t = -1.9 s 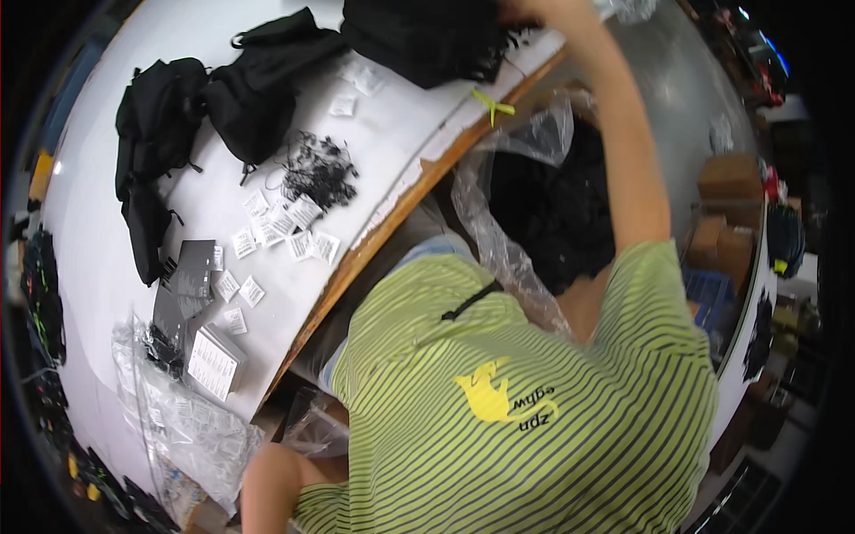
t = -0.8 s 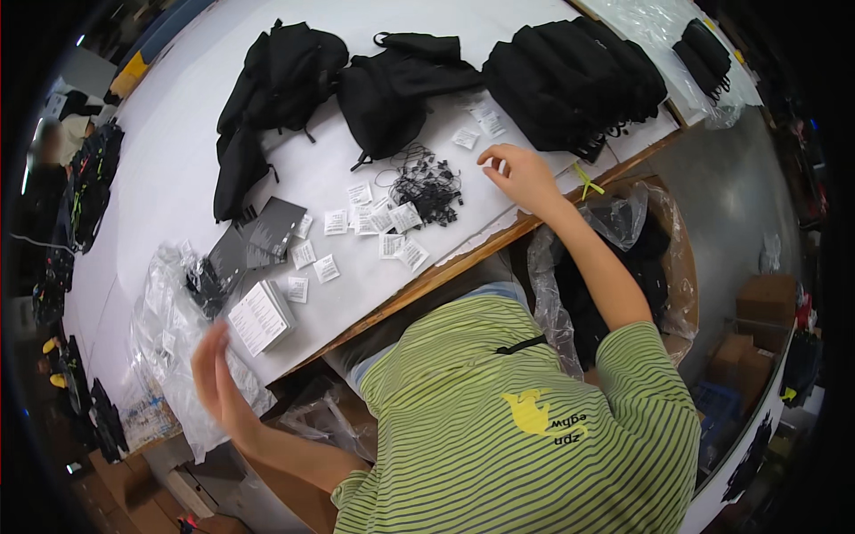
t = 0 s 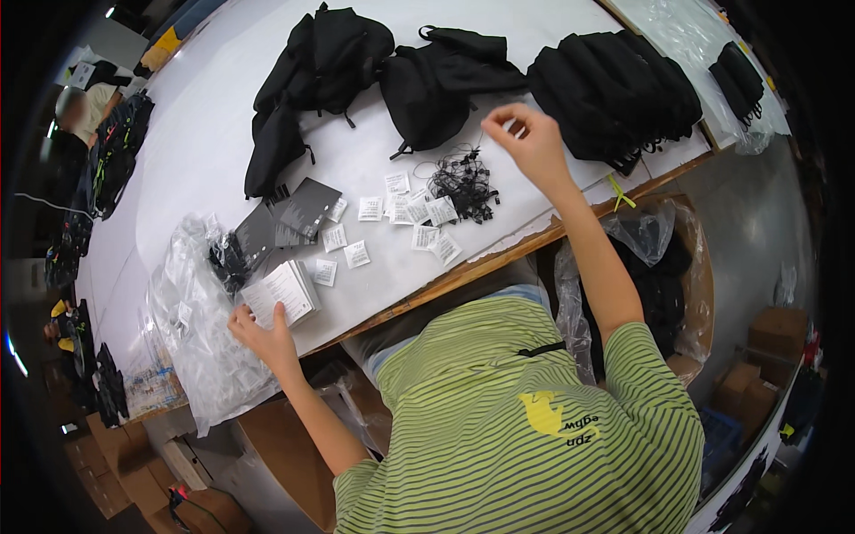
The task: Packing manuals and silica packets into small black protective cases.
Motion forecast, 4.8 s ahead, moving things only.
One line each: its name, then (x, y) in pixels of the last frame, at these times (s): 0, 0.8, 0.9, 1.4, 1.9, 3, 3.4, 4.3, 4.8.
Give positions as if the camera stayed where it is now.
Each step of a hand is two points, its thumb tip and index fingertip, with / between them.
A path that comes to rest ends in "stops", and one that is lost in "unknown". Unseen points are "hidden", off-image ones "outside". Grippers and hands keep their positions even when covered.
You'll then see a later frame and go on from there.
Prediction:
black zippered pouch: (274, 151) (274, 151) (274, 151) (274, 151) (274, 151) (274, 151) (274, 151) (307, 179) (331, 221)
black zippered pouch: hidden hidden hidden hidden hidden hidden hidden (333, 133) (348, 214)
folded black and white manual card: (275, 295) (328, 296) (332, 301) (385, 294) (389, 298) (416, 316) (414, 289) (470, 300) (470, 308)
black tag string: (480, 136) (399, 161) (408, 174) (386, 263) (392, 272) (398, 286) (393, 265) hidden hidden
left hand: (271, 302)/(248, 305) (345, 284)/(319, 281) (344, 287)/(330, 289) (386, 282)/(373, 274) (393, 292)/(379, 283) (394, 292)/(396, 289) (382, 261)/(385, 260) (319, 186)/(325, 182) (370, 252)/(362, 230)
right hand: (488, 126)/(492, 128) (406, 161)/(409, 156) (408, 177)/(411, 171) (396, 269)/(397, 262) (393, 275)/(399, 268) (406, 294)/(410, 285) (411, 275)/(417, 279) (467, 298)/(469, 299) (468, 307)/(473, 306)

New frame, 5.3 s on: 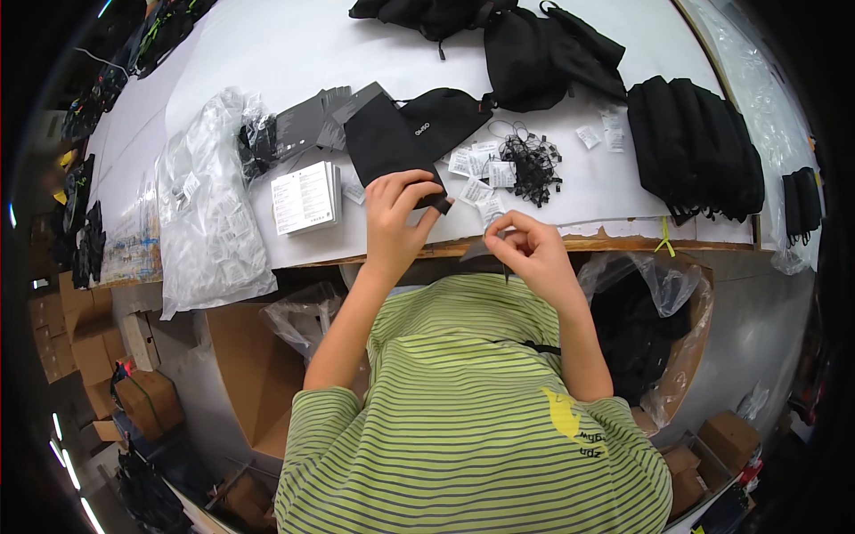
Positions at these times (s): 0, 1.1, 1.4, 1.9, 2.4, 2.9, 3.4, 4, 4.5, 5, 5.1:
black zippered pouch: (390, 150) (366, 190) (370, 191) (369, 192) (372, 192) (373, 191) (381, 208) (394, 231) (400, 250) (405, 258) (414, 272)
folded black and white manual card: (486, 254) (422, 262) (442, 245) (442, 265) (451, 269) (478, 266) (456, 271) hidden hidden hidden hidden
black tag string: hidden (415, 243) (417, 241) (436, 247) (441, 264) hidden hidden hidden hidden hidden hidden
left hand: (436, 206)/(434, 195) (394, 250)/(386, 249) (380, 253)/(377, 248) (425, 255)/(422, 250) (431, 264)/(422, 257) (458, 288)/(448, 273) (400, 533)/outside (432, 337)/(423, 298) (401, 273)/(408, 255) (400, 291)/(412, 272) (413, 318)/(425, 299)
right hand: (487, 246)/(487, 245) (431, 250)/(430, 240) (461, 227)/(465, 217) (447, 242)/(442, 244) (445, 260)/(448, 262) (415, 210)/(421, 208) (445, 223)/(448, 218) (492, 242)/(492, 234) (479, 267)/(478, 258) (479, 247)/(481, 242) (471, 242)/(476, 237)

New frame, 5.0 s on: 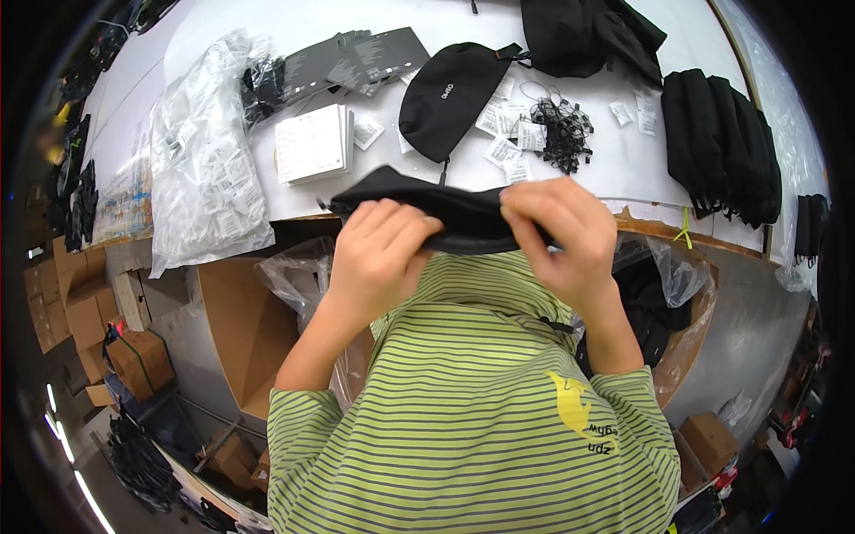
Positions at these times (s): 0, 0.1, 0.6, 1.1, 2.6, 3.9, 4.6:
black zippered pouch: (438, 214) (442, 232) (438, 244) (425, 261) (486, 245) (471, 207) (437, 192)
folded black and white manual card: hidden hidden (525, 242) (602, 186) hidden hidden hidden
black tag string: hidden hidden (502, 211) (534, 191) hidden hidden hidden
left hand: (414, 251)/(432, 232) (426, 282)/(442, 263) (413, 257)/(409, 246) (405, 277)/(398, 263) (497, 159)/(501, 139) (486, 228)/(471, 192) (434, 181)/(438, 158)
right hand: (512, 211)/(517, 205) (502, 204)/(509, 199) (505, 274)/(498, 215) (610, 201)/(608, 193) (511, 290)/(522, 267) (518, 171)/(496, 185) (490, 252)/(496, 234)

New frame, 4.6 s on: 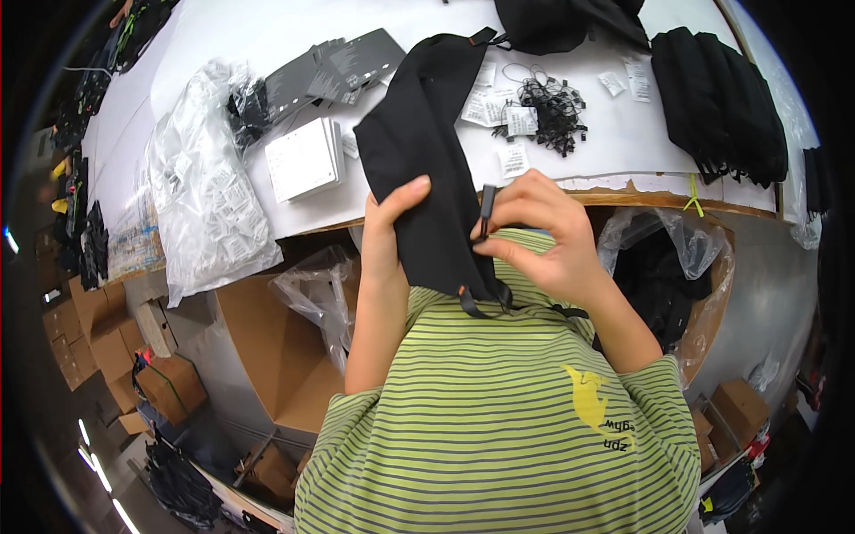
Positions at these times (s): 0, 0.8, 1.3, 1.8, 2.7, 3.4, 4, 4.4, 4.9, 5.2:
black zippered pouch: (427, 194) (455, 218) (454, 205) (453, 201) (457, 202) (629, 90) (760, 113) (757, 107) stops
folded black and white manual card: (299, 159) (299, 159) (299, 159) (299, 159) (299, 159) (299, 159) (288, 166) (282, 172) (262, 186) (283, 199)
left hand: (423, 183)/(426, 158) (473, 235)/(458, 200) (459, 202)/(449, 176) (462, 202)/(448, 175) (401, 197)/(386, 157) (312, 176)/(285, 145) (287, 178)/(254, 174) (276, 177)/(242, 182) (258, 195)/(242, 190) (275, 206)/(256, 194)
right hand: (488, 247)/(491, 229) (493, 202)/(487, 139) (474, 201)/(478, 132) (490, 188)/(490, 131) (510, 223)/(510, 158) (687, 155)/(695, 131) (758, 107)/(767, 106) (603, 123)/(613, 113) (634, 147)/(635, 138) (636, 140)/(639, 125)

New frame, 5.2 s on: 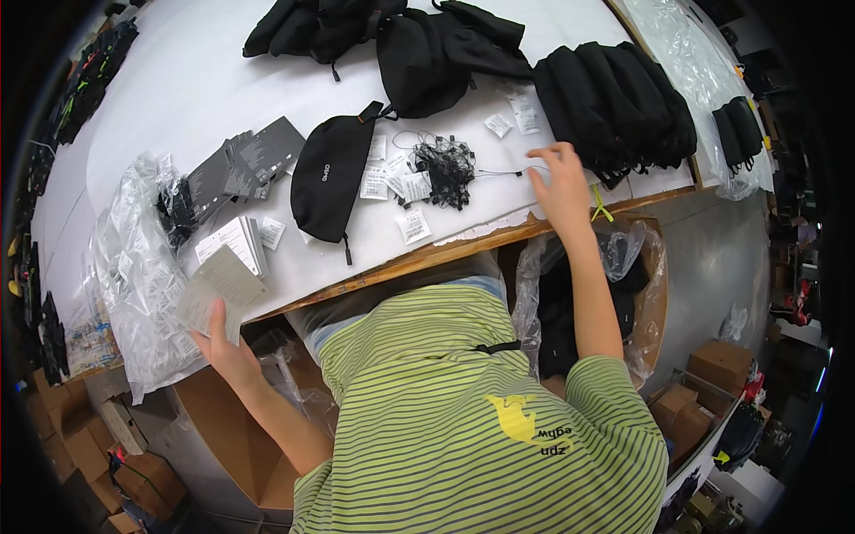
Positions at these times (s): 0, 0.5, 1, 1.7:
folded black and white manual card: (219, 294) (269, 291) (299, 281) (324, 284)
black tag string: (501, 172) (485, 170) (510, 166) (549, 176)
left hand: (213, 302)/(194, 291) (259, 289)/(240, 270) (327, 282)/(290, 262) (359, 292)/(325, 266)
right hand: (533, 171)/(534, 157) (500, 172)/(506, 171) (527, 158)/(531, 156) (487, 186)/(491, 178)

